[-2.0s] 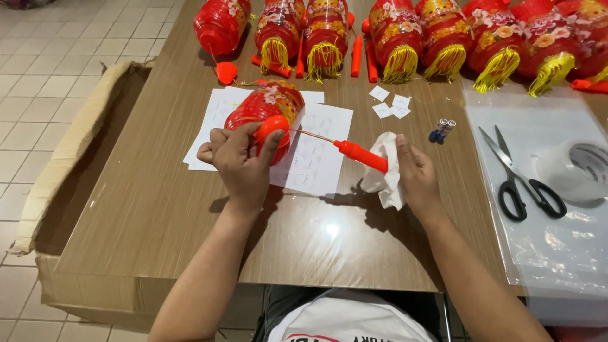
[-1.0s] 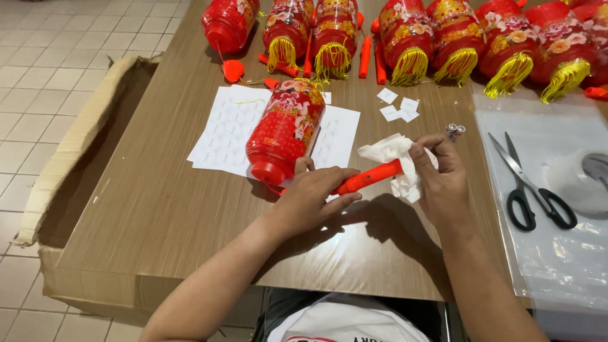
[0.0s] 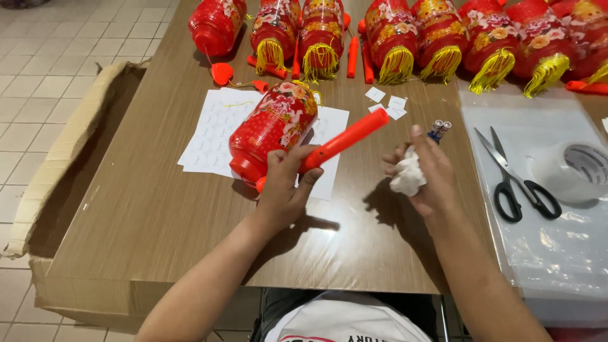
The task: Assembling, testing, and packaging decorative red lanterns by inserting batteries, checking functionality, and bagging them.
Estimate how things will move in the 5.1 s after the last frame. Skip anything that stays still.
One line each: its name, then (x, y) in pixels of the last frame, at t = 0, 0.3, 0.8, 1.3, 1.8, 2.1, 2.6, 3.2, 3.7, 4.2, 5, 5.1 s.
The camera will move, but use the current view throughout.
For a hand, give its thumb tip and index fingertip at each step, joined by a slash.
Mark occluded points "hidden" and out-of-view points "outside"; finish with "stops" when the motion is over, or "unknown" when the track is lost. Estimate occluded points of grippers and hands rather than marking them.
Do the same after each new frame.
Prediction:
red lantern with stick handle: (274, 130) (267, 126) (268, 126) (279, 132) (315, 136) (325, 162) stops
crumpled white tissue: (409, 174) (467, 121) (439, 111) stops
roll of clear tape: (573, 172) (573, 172) (573, 172) (573, 172) (573, 172) (573, 172) (572, 167) outside outside stops
black-handled scissors: (510, 176) (510, 176) (510, 176) (510, 176) (510, 176) (510, 176) (510, 176) (510, 176) (510, 176) (533, 168) (552, 172) outside
left hand: (320, 171)/(321, 148) (301, 167)/(298, 144) (329, 176)/(321, 163) (343, 195)/(334, 167) (334, 161)/(322, 125) (327, 172)/(325, 149) (294, 167)/(302, 152) (281, 164)/(296, 157) (283, 167)/(296, 158) (285, 170)/(300, 160) (279, 168)/(295, 160) (278, 169)/(294, 160)
right hand: (418, 125)/(408, 146) (498, 60)/(480, 85) (433, 44)/(429, 45) (361, 200)/(349, 182) (383, 194)/(375, 172) (368, 194)/(364, 182) (529, 166)/(563, 145) outside outside (493, 196)/(519, 175) (547, 192)/(556, 179) outside

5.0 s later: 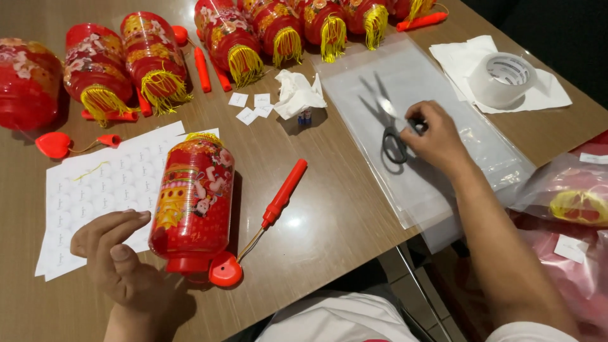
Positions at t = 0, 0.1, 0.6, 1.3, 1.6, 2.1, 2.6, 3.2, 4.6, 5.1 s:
red lantern with stick handle: (193, 202) (193, 202) (193, 202) (193, 202) (193, 202) (193, 202) (193, 202) (193, 202) (258, 157) (228, 174)
black-handled scissors: (392, 121) (447, 85) (503, 76) (503, 81) (503, 81) (503, 81) hidden hidden hidden hidden
clear plastic bag: (418, 133) (418, 133) (418, 133) (419, 132) (420, 133) (418, 109) (236, 166) (84, 273) (117, 205) (116, 223)
left hand: (112, 248)/(145, 222) (114, 248)/(146, 221) (119, 245)/(149, 221) (127, 255)/(161, 219) (132, 255)/(164, 218) (123, 256)/(158, 217) (186, 275)/(28, 237) outside (209, 206)/(186, 175) (245, 231)/(215, 193)
right hand: (407, 132)/(409, 119) (456, 101)/(462, 89) (503, 89)/(519, 81) (384, 176)/(388, 149) (380, 177)/(382, 152) (481, 103)/(462, 122) (379, 288)/(345, 261) (206, 75)/(189, 79) (308, 155)/(315, 120) (255, 220)/(264, 160)

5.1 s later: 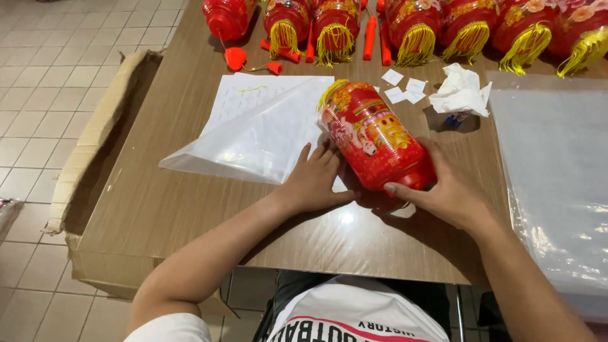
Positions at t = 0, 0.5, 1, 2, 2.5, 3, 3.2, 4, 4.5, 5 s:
red lantern with stick handle: (377, 138) (387, 117) (476, 112) (559, 136) (553, 138) (567, 142) (594, 154) (464, 179) (395, 179) (416, 162)
clear plastic bag: (266, 138) (272, 141) (286, 144) (341, 87) (295, 153) (312, 149) (313, 149) (311, 139) (307, 145) (341, 115)
left hand: (362, 195)/(345, 151) (385, 155)/(353, 134) (397, 171)/(397, 141) (255, 37)/(305, 7) (136, 128)/(157, 113) (386, 167)/(383, 116) (416, 194)/(409, 153) (379, 141)/(389, 109) (418, 202)/(443, 166) (384, 202)/(404, 169)
right hand: (387, 188)/(413, 140) (386, 199)/(404, 140) (487, 184)/(458, 139) (590, 224)/(555, 130) (584, 228)/(561, 136) (587, 235)/(582, 134) (607, 246)/(607, 152) (476, 243)/(517, 168) (413, 239)/(437, 166) (448, 207)/(453, 173)

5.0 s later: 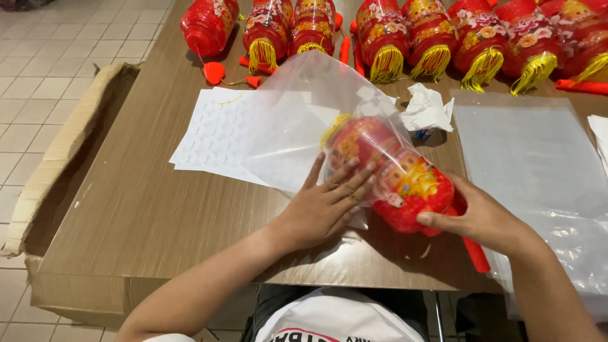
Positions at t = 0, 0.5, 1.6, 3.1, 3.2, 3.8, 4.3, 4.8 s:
red lantern with stick handle: (389, 173) (384, 168) (348, 175) (336, 183) (337, 183) (336, 179) (339, 162) (348, 160)
clear plastic bag: (318, 128) (314, 132) (307, 135) (293, 133) (296, 133) (311, 135) (330, 129) (328, 130)
left hand: (360, 212)/(378, 180) (364, 211)/(384, 178) (410, 160)/(408, 159) (382, 145)/(381, 145) (387, 154)/(383, 159) (398, 162)/(393, 161) (393, 189)/(401, 189) (321, 175)/(318, 132)
right hand: (420, 216)/(424, 183) (387, 229)/(433, 174) (381, 226)/(410, 180) (419, 210)/(412, 214) (400, 207)/(399, 212) (340, 251)/(388, 184) (343, 240)/(369, 185) (364, 217)/(394, 164)

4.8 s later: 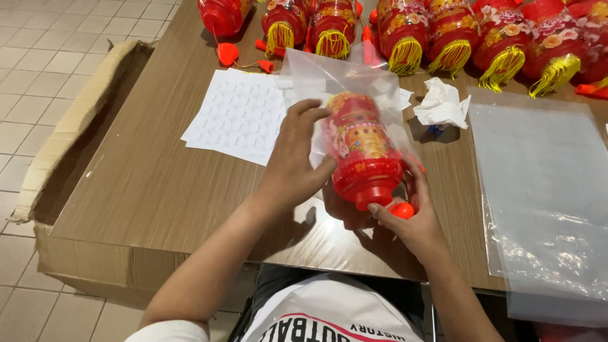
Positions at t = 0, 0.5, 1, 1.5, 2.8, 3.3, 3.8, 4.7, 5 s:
red lantern with stick handle: (361, 148) (348, 139) (355, 138) (355, 136) (369, 149) (358, 141) (337, 154) (316, 137) (315, 113)
clear plastic bag: (344, 116) (344, 109) (346, 107) (348, 110) (337, 119) (341, 138) (329, 137) (324, 137) (335, 155)
left hand: (335, 160)/(335, 116) (315, 166)/(295, 136) (320, 166)/(320, 144) (318, 159)/(318, 143) (332, 185)/(332, 187) (364, 220)/(351, 230) (334, 230)/(324, 230) (386, 194)/(388, 195) (395, 225)/(399, 235)
right hand: (374, 206)/(408, 156) (361, 194)/(388, 156) (363, 174)/(387, 149) (350, 166)/(381, 146) (373, 163)/(385, 158) (369, 158)/(369, 152) (333, 204)/(365, 146) (323, 202)/(350, 149) (317, 179)/(350, 130)

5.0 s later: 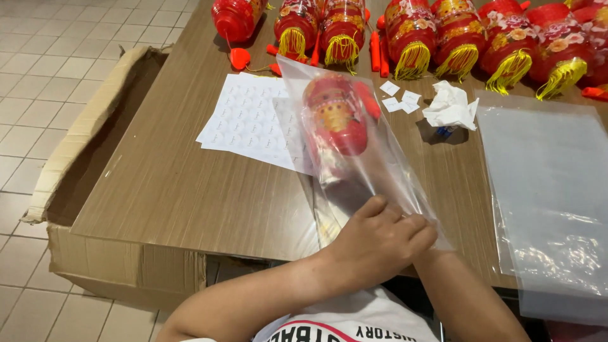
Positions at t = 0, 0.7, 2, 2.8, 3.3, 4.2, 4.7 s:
red lantern with stick handle: (335, 116) (336, 122) (336, 122) (339, 131) (336, 138) (349, 144) (349, 144)
clear plastic bag: (353, 157) (348, 159) (338, 161) (345, 170) (344, 152) (343, 161) (350, 151)
left hand: (413, 225)/(418, 234) (360, 266)/(353, 231) (276, 183)/(285, 176) (283, 197)/(293, 189) (285, 175)/(287, 180) (333, 213)/(338, 194) (355, 188)/(358, 158)
right hand: (334, 181)/(366, 133) (366, 295)/(363, 297) (391, 185)/(385, 183) (388, 200)/(369, 165) (418, 192)/(396, 186) (417, 203)/(410, 219) (463, 195)/(448, 195)

